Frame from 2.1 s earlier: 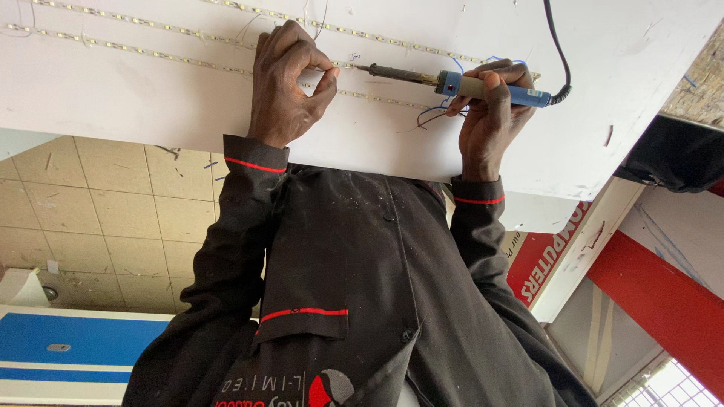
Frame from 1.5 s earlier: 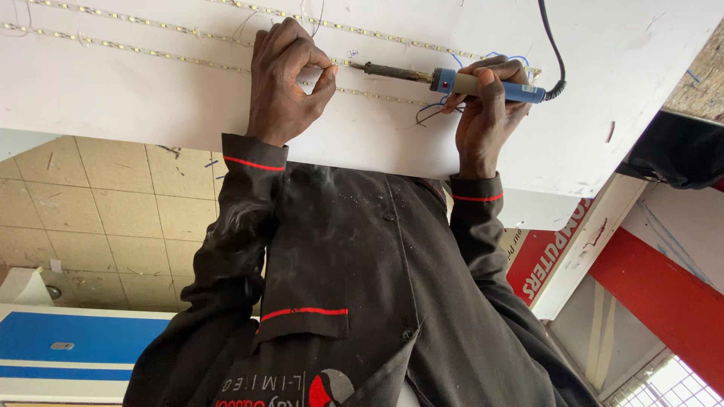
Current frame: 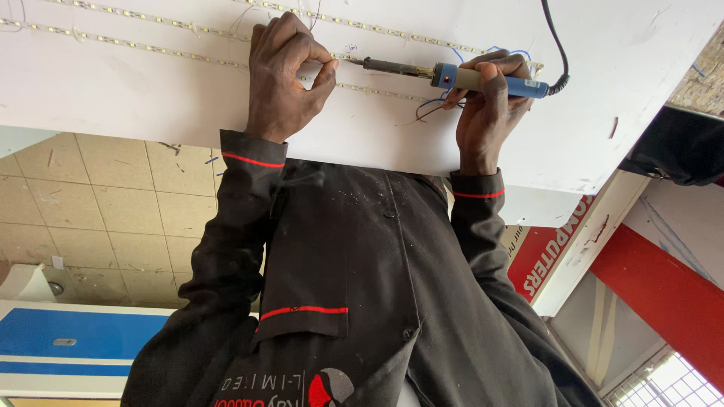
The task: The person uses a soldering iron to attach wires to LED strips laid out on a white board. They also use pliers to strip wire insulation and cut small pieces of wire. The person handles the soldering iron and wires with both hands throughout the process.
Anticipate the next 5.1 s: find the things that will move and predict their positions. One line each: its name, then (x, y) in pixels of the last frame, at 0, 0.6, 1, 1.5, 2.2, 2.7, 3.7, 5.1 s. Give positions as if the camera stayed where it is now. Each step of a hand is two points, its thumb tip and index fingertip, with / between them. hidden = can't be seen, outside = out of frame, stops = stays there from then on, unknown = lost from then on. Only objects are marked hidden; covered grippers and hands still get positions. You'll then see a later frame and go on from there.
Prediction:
blue soldering iron with black cord: (454, 77) (453, 76) (453, 77) (452, 77) (452, 76) (499, 51) (453, 73) (453, 74)
left hand: (328, 63)/(319, 69) (330, 64)/(321, 69) (330, 65)/(322, 70) (329, 66)/(323, 71) (333, 62)/(326, 70) (319, 40)/(313, 51) (320, 64)/(327, 69) (326, 63)/(331, 68)
right hand: (486, 65)/(482, 78) (486, 64)/(483, 76) (485, 65)/(482, 78) (486, 65)/(482, 79) (486, 66)/(482, 78) (557, 37)/(541, 51) (495, 55)/(486, 74) (496, 58)/(489, 74)

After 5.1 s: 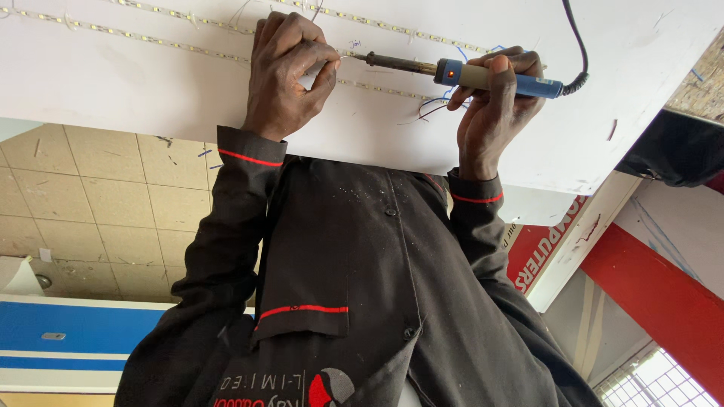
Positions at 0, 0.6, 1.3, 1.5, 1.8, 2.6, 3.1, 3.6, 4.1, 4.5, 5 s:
blue soldering iron with black cord: (458, 74) (459, 70) (459, 70) (459, 69) (459, 70) (459, 72) (461, 72) (488, 60) (600, 9) (585, 46) (661, 17)
thin silver solder wire: (318, 10) (317, 10) (317, 10) (316, 10) (317, 10) (318, 14) (314, 13) (326, 40) (318, 0) outside outside
left hand: (328, 59)/(334, 65) (330, 58)/(332, 64) (328, 57)/(334, 64) (327, 56)/(336, 64) (328, 57)/(335, 64) (334, 59)/(337, 66) (324, 56)/(334, 59) (314, 42)/(320, 44) (291, 36)/(299, 32) (288, 43)/(274, 13) (236, 6)/outside
right hand: (502, 59)/(494, 75) (504, 54)/(498, 75) (506, 53)/(495, 74) (504, 54)/(493, 75) (503, 55)/(494, 73) (504, 57)/(495, 77) (507, 58)/(499, 74) (541, 46)/(521, 61) outside/(672, 7) (641, 22)/(637, 25) (631, 19)/outside

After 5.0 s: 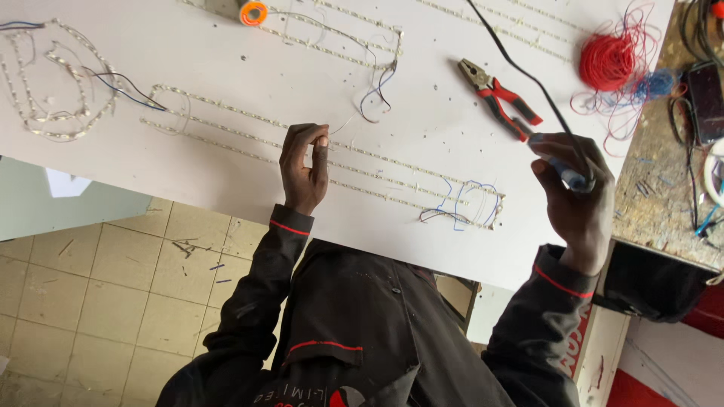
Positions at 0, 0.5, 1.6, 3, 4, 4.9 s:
blue soldering iron with black cord: (550, 156) (540, 123) (493, 189) (422, 183) (428, 164) (476, 14)
thin silver solder wire: (350, 118) (349, 98) (361, 107) stops
left hand: (319, 138)/(328, 130) (317, 124)/(321, 115) (414, 202)/(419, 186) (273, 175)/(291, 158) (340, 208)/(354, 199) outside
right hand: (535, 157)/(534, 148) (531, 175)/(518, 165) (438, 217)/(448, 206) (365, 208)/(372, 195) (374, 185)/(369, 180) (436, 46)/(433, 41)

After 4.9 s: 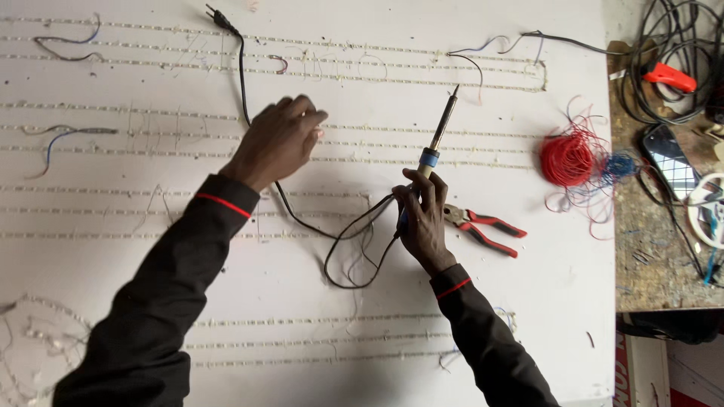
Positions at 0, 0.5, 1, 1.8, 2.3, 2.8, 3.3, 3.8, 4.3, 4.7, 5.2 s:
blue soldering iron with black cord: (428, 162) (417, 148) (406, 108) (475, 232) outside outside outside (322, 398) (340, 395) (358, 394) (301, 400)
left hand: (318, 132)/(324, 122) (323, 76)/(340, 53) (321, 75)/(340, 58) (269, 206)/(276, 193) outside outside outside/(310, 404) (237, 393)/(259, 383) outside outside outside
right hand: (398, 194)/(395, 193) (385, 177)/(381, 168) (378, 139)/(375, 133) (405, 252)/(410, 248) outside outside outside outside outside/(299, 396) (317, 390)/(309, 399) outside/(264, 406)

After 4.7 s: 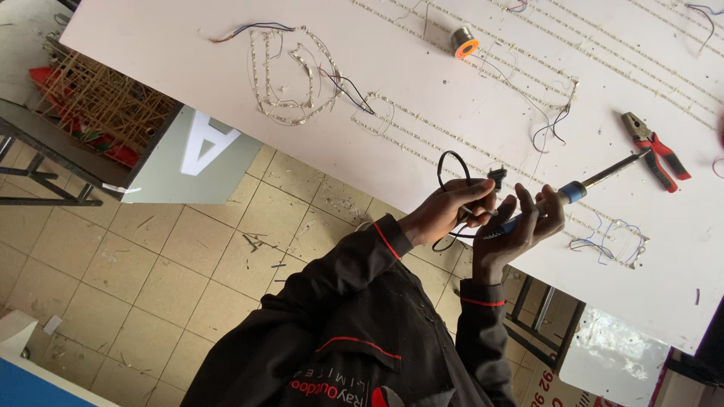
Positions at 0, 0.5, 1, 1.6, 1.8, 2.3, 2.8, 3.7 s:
blue soldering iron with black cord: (569, 194) (533, 173) (524, 159) (470, 166) (444, 163) (400, 158) (430, 145) (538, 180)
left hand: (491, 182)/(492, 207) (471, 174)/(476, 192) (484, 181)/(488, 197) (480, 202)/(480, 208) (445, 204)/(445, 207) (398, 196)/(397, 201) (436, 185)/(438, 173) (486, 141)/(498, 108)
right hand: (510, 196)/(520, 189) (489, 181)/(488, 176) (485, 186)/(497, 168) (454, 211)/(483, 190) (434, 218)/(481, 182) (409, 215)/(421, 197) (443, 200)/(441, 193) (487, 197)/(484, 190)

